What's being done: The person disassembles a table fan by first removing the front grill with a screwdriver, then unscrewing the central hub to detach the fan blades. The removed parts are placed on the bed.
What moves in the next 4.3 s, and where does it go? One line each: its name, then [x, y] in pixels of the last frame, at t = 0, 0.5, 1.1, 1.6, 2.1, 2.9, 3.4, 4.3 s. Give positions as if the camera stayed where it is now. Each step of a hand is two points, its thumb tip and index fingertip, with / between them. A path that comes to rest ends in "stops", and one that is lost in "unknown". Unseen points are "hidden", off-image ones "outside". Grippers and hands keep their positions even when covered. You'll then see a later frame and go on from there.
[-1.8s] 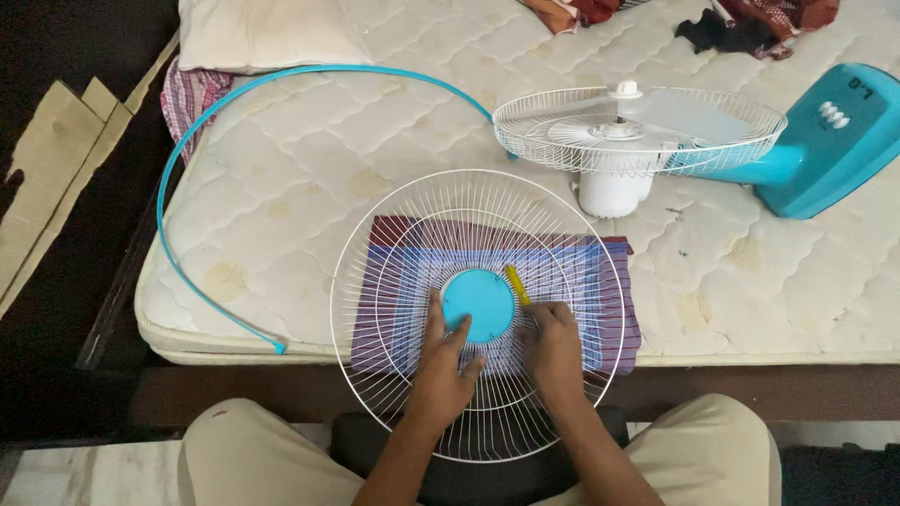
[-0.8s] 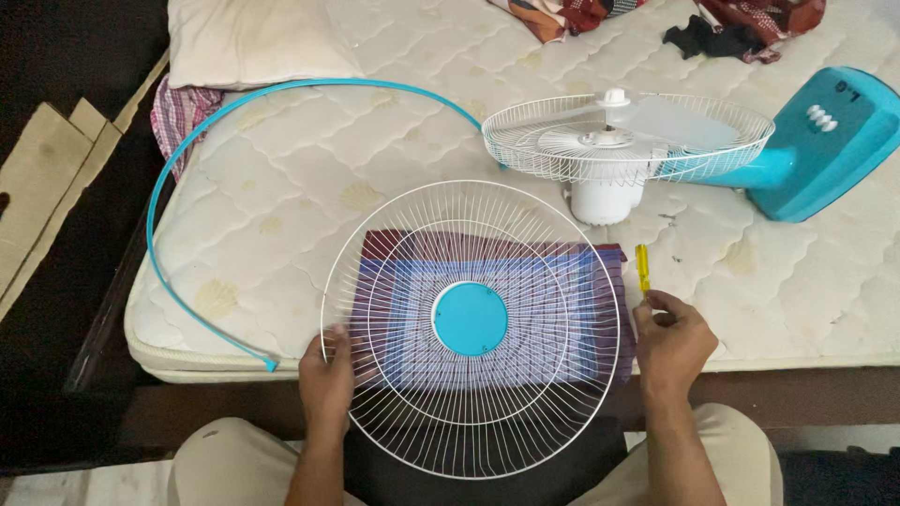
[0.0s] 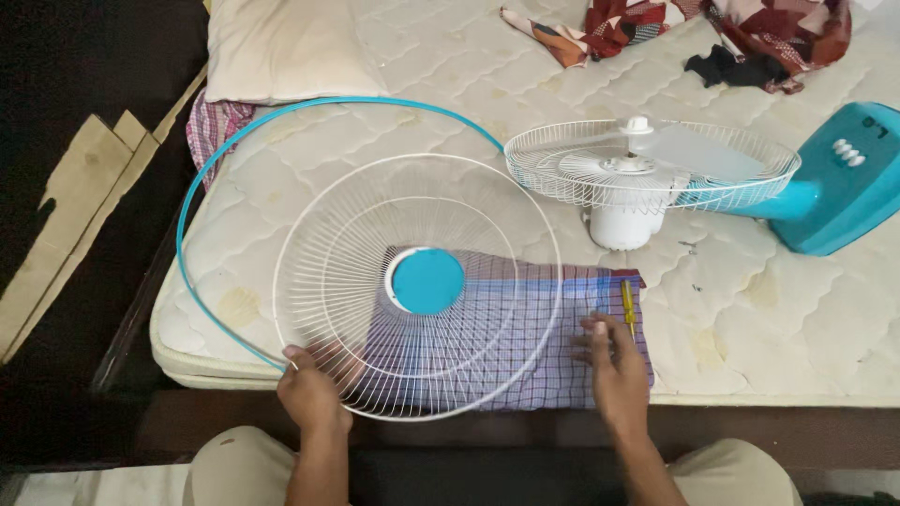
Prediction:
white wire front grill with blue center: [420, 285] [281, 159] [271, 150] stops
blue table fan body with rear grill: [702, 191] [702, 191] [702, 191] [702, 191] [698, 194] [667, 186] [562, 188] [517, 258]
translucent three-blade propeller: [638, 146] [638, 146] [638, 146] [638, 146] [640, 148] [611, 138] [485, 159] [454, 279]
white round hub cap: [637, 125] [637, 125] [637, 125] [637, 125] [641, 128] [615, 119] [484, 139] [453, 276]
left hand: [290, 347]/[325, 343] [232, 232]/[261, 233] [274, 217]/[244, 262] [561, 171]/[562, 198] [585, 196]/[593, 191] [542, 242]/[513, 192] [422, 336]/[383, 257] [417, 421]/[404, 391]
right hand: [600, 326]/[592, 313] [504, 371]/[514, 326] [505, 370]/[514, 325] [520, 356]/[522, 328] [648, 305]/[624, 299] [780, 213]/[745, 196] [666, 239]/[641, 205] [619, 317]/[623, 304]

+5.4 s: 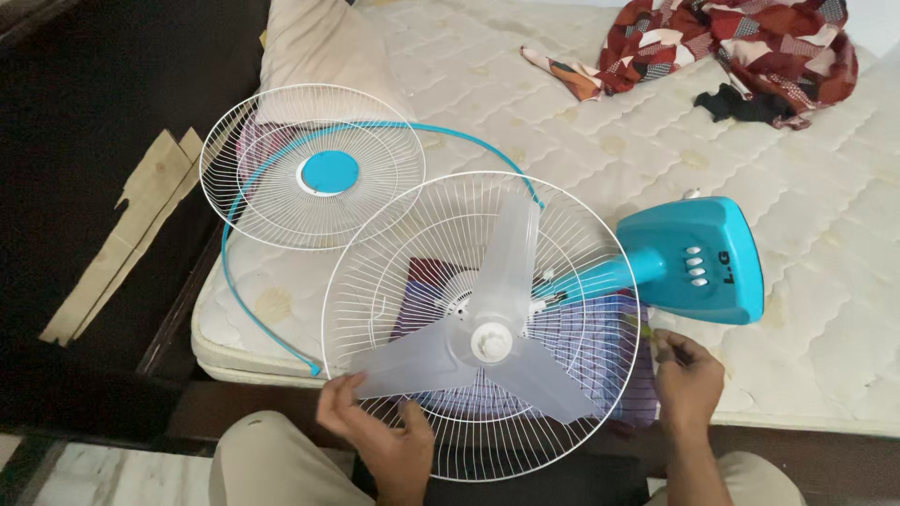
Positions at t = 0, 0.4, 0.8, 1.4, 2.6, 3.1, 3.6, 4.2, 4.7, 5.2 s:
yellow screwdriver: [654, 336] [673, 328] [643, 328] stops
left hand: [402, 407]/[360, 378] [485, 410]/[484, 399] [501, 378]/[476, 349] [514, 350]/[499, 335] [506, 356]/[493, 328] [506, 353]/[491, 328] [509, 378]/[471, 352] [472, 386]/[434, 360] [466, 388]/[462, 375] [463, 390]/[461, 389]
right hand: [662, 342]/[662, 333] [685, 335]/[701, 324] [641, 342]/[649, 335] [603, 345]/[609, 329] [537, 360]/[540, 336] [538, 362]/[536, 338] [530, 378]/[542, 346] [513, 401]/[514, 385] [480, 376]/[488, 335] [514, 369]/[483, 337]

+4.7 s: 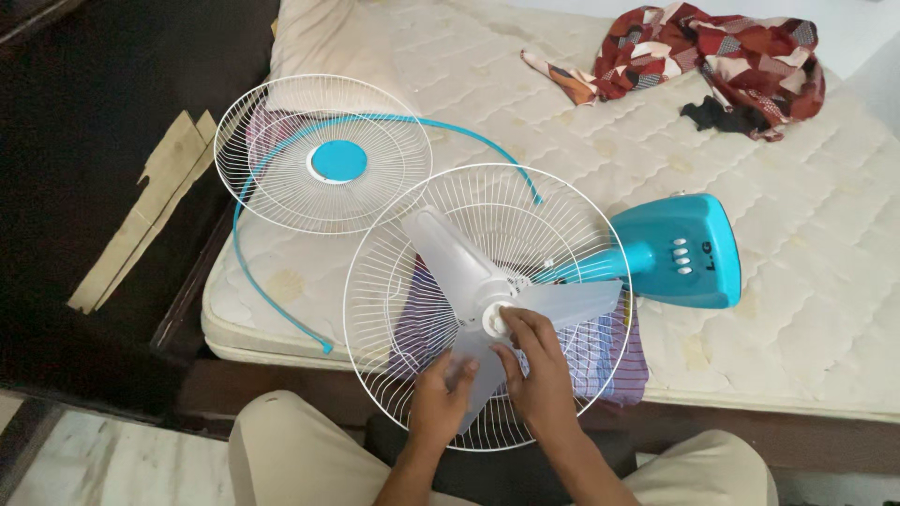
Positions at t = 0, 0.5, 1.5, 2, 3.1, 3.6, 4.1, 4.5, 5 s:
left hand: [476, 360]/[471, 349] [473, 362]/[469, 362] [472, 360]/[465, 363] [470, 360]/[462, 362] [499, 386]/[493, 380] [474, 342]/[471, 339] [460, 343]/[449, 341] [487, 346]/[476, 319] [467, 350]/[452, 349]
right hand: [494, 345]/[504, 307] [525, 340]/[499, 310] [487, 335]/[494, 312] stops

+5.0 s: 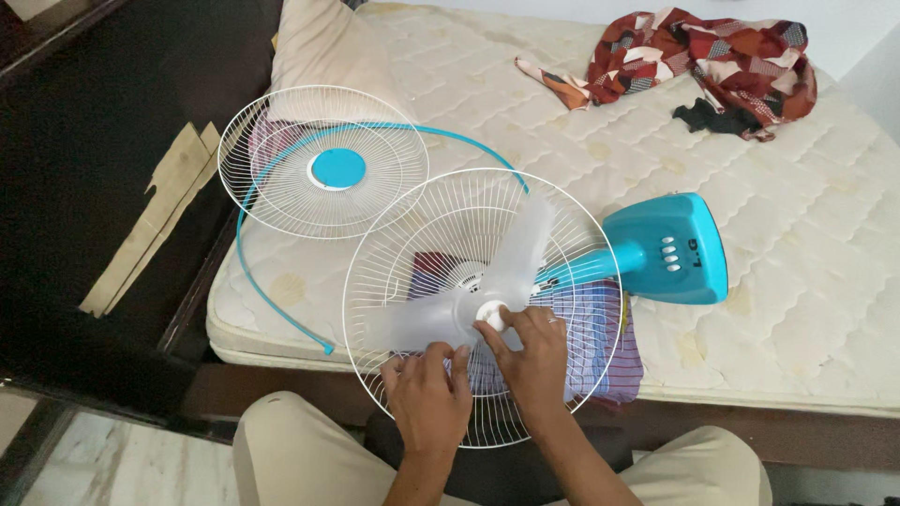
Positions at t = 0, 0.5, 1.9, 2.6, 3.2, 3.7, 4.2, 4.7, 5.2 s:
left hand: [465, 345]/[451, 345] [463, 344]/[452, 360] [475, 338]/[454, 336] [461, 307]/[439, 281] [480, 326]/[482, 304] [460, 347]/[446, 349] [466, 303]/[448, 266] [507, 410]/[494, 417] [465, 314]/[445, 274]

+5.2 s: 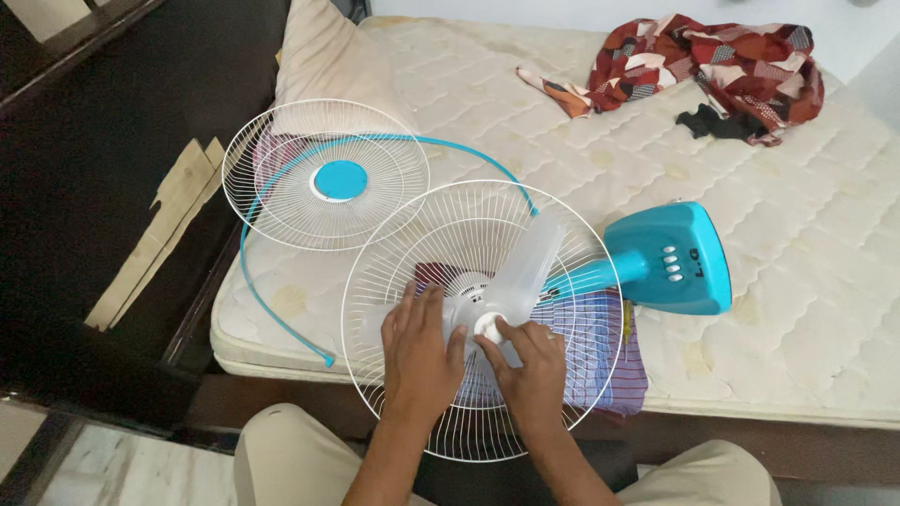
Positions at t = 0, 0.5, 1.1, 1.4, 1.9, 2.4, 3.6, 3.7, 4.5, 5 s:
white round hub cap: [491, 329] [491, 330] [491, 330] [494, 329] [484, 330] [487, 329] [491, 329] [491, 329] [505, 343] [566, 347]
left hand: [463, 327]/[442, 286] [493, 392]/[483, 390] [456, 325]/[452, 308] [465, 373]/[457, 359] [473, 380]/[471, 373] [472, 378]/[473, 371] [469, 380]/[469, 372] [469, 381]/[469, 372] [473, 372]/[462, 355] [569, 373]/[568, 356]
right hand: [478, 344]/[500, 321] [479, 343]/[499, 321] [479, 345]/[498, 322] [479, 340]/[504, 325] [476, 362]/[496, 319] [468, 370]/[474, 332] [471, 372]/[482, 342] [468, 369]/[478, 333] [499, 356]/[508, 329] [583, 359]/[560, 352]

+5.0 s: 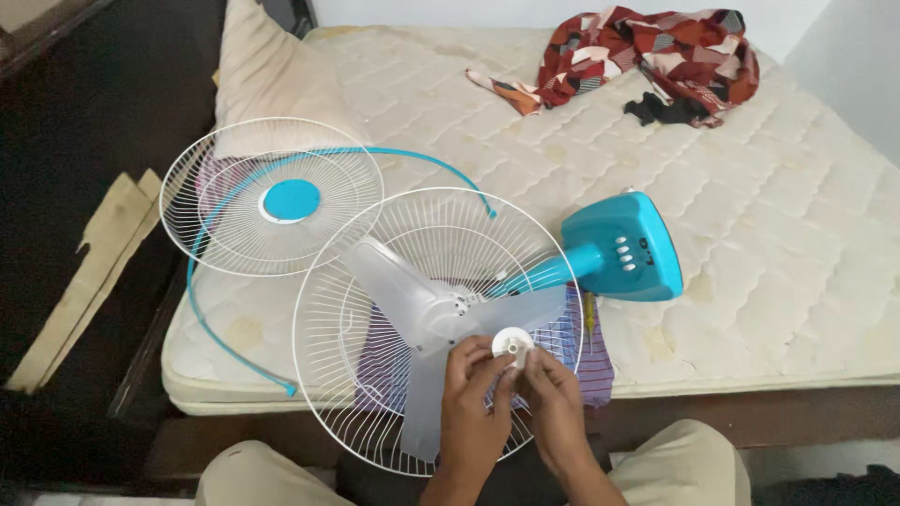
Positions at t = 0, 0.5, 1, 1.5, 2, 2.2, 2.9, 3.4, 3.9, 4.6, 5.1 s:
white round hub cap: [512, 347] [649, 345] [714, 284] [706, 254] [687, 255] stops
left hand: [514, 374]/[513, 357] [655, 372]/[647, 338] [709, 309]/[707, 286] [718, 281]/[695, 265] [742, 300]/[731, 279] [744, 315]/[748, 297] [411, 341]/[379, 327] [432, 357]/[412, 339] [438, 352]/[423, 337] [435, 371]/[416, 365] [452, 331]/[426, 282]
right hand: [533, 357]/[511, 351] [655, 352]/[654, 344] [719, 299]/[727, 291] [742, 279]/[727, 271] [724, 298]/[703, 289] [718, 298]/[696, 292] [500, 341]/[489, 343] [468, 346]/[470, 331] [477, 340]/[482, 319] [465, 353]/[475, 314] [472, 354]/[478, 340]

